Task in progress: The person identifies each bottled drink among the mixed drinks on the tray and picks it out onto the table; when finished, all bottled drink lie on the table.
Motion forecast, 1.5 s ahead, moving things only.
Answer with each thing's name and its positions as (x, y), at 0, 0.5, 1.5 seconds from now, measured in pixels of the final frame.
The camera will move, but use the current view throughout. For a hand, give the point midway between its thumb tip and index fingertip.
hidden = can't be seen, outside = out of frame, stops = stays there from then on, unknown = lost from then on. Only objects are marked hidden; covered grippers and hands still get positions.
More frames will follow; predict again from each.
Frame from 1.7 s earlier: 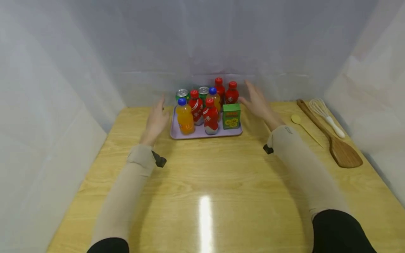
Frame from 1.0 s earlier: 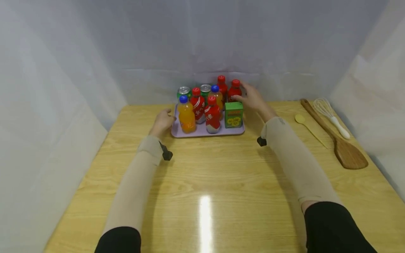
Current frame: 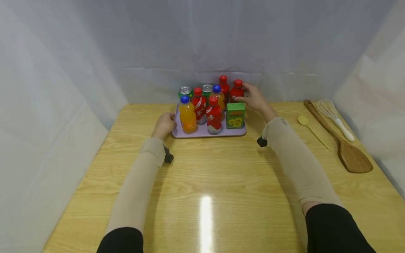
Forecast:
red cola bottle: hidden (237, 92) (245, 83)

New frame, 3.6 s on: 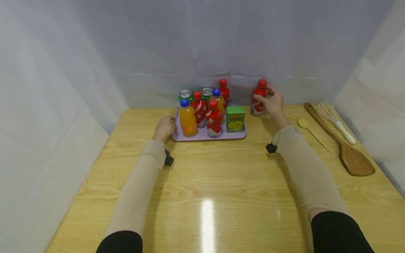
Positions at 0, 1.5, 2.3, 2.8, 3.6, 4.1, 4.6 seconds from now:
red cola bottle: (214, 119) (214, 119) (214, 119) (211, 120) (209, 119) (212, 113) (213, 108)
right hand: (253, 92) (222, 102) (208, 114) (205, 116) (202, 115) (205, 109) (208, 103)

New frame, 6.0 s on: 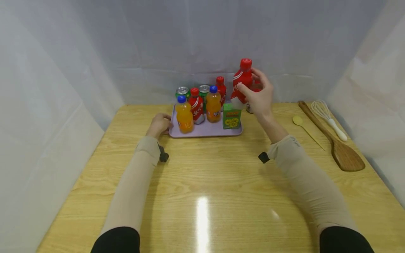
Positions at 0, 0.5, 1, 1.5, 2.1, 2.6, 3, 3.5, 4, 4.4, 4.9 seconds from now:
red cola bottle: (242, 83) (258, 82) (267, 88) (273, 91) stops
right hand: (238, 77) (252, 78) (261, 81) (266, 86) (267, 86) (267, 88) (267, 87) (267, 89) (270, 88) (253, 82) (220, 86)

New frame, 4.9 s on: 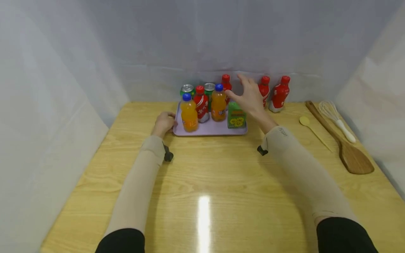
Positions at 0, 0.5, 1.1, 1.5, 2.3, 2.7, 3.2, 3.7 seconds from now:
orange soda bottle with blue cap: (218, 103) (218, 103) (218, 103) (217, 104) (221, 92) (220, 90) (222, 88) (235, 84)
right hand: (226, 84) (214, 93) (213, 95) (211, 96) (215, 84) (216, 81) (221, 77) (233, 72)

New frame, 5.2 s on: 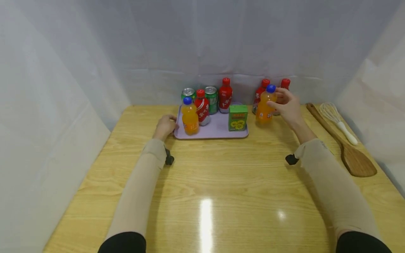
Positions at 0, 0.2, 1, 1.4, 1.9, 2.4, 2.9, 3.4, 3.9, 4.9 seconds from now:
right hand: (262, 97) (262, 99) (263, 101) (265, 101) (250, 93) (204, 106) (187, 109) (184, 109) (182, 112) (185, 108)

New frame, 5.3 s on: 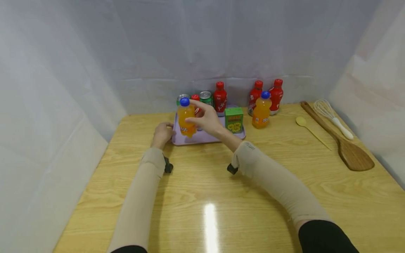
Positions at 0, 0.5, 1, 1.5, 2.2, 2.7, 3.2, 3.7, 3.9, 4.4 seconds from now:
orange soda bottle with blue cap: (187, 118) (188, 122) (194, 124) (216, 117) (247, 111) (269, 108) (282, 107) stops
right hand: (182, 111) (185, 113) (193, 114) (214, 107) (244, 102) (265, 100) (276, 98) stops

